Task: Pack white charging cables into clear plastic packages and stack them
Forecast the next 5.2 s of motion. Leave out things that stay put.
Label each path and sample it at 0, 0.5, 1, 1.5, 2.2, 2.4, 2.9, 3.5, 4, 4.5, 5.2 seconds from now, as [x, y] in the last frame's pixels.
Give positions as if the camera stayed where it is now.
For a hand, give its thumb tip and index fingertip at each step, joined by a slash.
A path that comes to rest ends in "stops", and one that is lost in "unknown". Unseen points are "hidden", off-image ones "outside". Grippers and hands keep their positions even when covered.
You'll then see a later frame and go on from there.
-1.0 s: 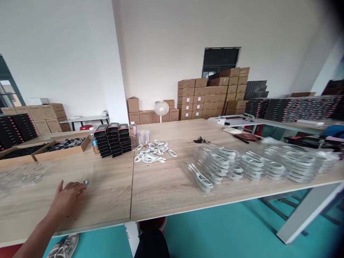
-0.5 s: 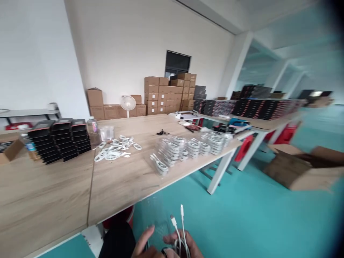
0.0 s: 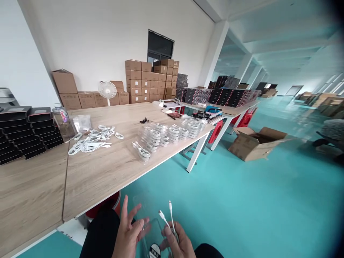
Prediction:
white charging cable: [172, 235] [153, 245] [146, 251] [146, 246] [145, 241] [146, 239] [145, 238] [148, 237] [146, 239] outside [145, 240]
clear plastic package: [148, 231] [149, 231] [144, 230] [139, 226] [140, 224] [142, 224] [140, 226] [142, 228] [140, 229] [143, 241] [142, 230]
left hand: [139, 209]/[124, 197] [151, 228]/[146, 219] [146, 219]/[144, 222] [141, 213]/[138, 221] [139, 209]/[138, 214] [142, 209]/[139, 215] [147, 213]/[144, 216] [138, 207]/[136, 209] [141, 209]/[137, 212] [147, 217]/[143, 223] [147, 226]/[139, 206]
right hand: [168, 220]/[166, 227] [149, 231]/[151, 248] [145, 232]/[147, 247] [143, 230]/[142, 242] [148, 225]/[147, 231] [154, 222]/[152, 231] [157, 231]/[153, 239] [159, 246]/[157, 225] [152, 244]/[150, 232] [149, 240]/[146, 230] [146, 250]/[144, 232]

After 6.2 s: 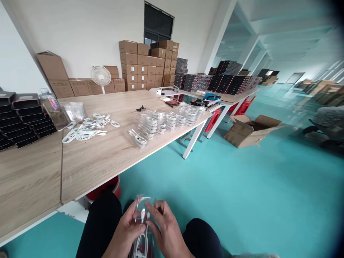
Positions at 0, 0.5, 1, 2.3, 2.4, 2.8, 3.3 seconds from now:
white charging cable: [142, 240] [148, 253] [144, 253] [148, 245] [147, 246] [143, 229] [143, 219]
clear plastic package: [144, 228] [147, 241] [147, 237] [147, 235] [146, 235] [141, 221] [139, 210]
left hand: [145, 222]/[143, 196] [150, 256]/[144, 213] unknown
right hand: [149, 219]/[143, 202] [150, 237]/[151, 241] [154, 231]/[161, 243] [152, 216]/[153, 205] [149, 214]/[152, 199] [152, 222]/[147, 211] [148, 230]/[146, 220]

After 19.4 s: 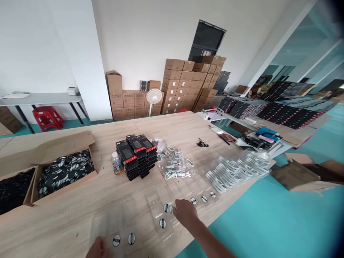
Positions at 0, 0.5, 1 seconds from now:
clear plastic package: [168, 201] [180, 194] [177, 184]
right hand: [173, 207]/[177, 207] [185, 205]/[186, 202] [188, 197]/[185, 194]

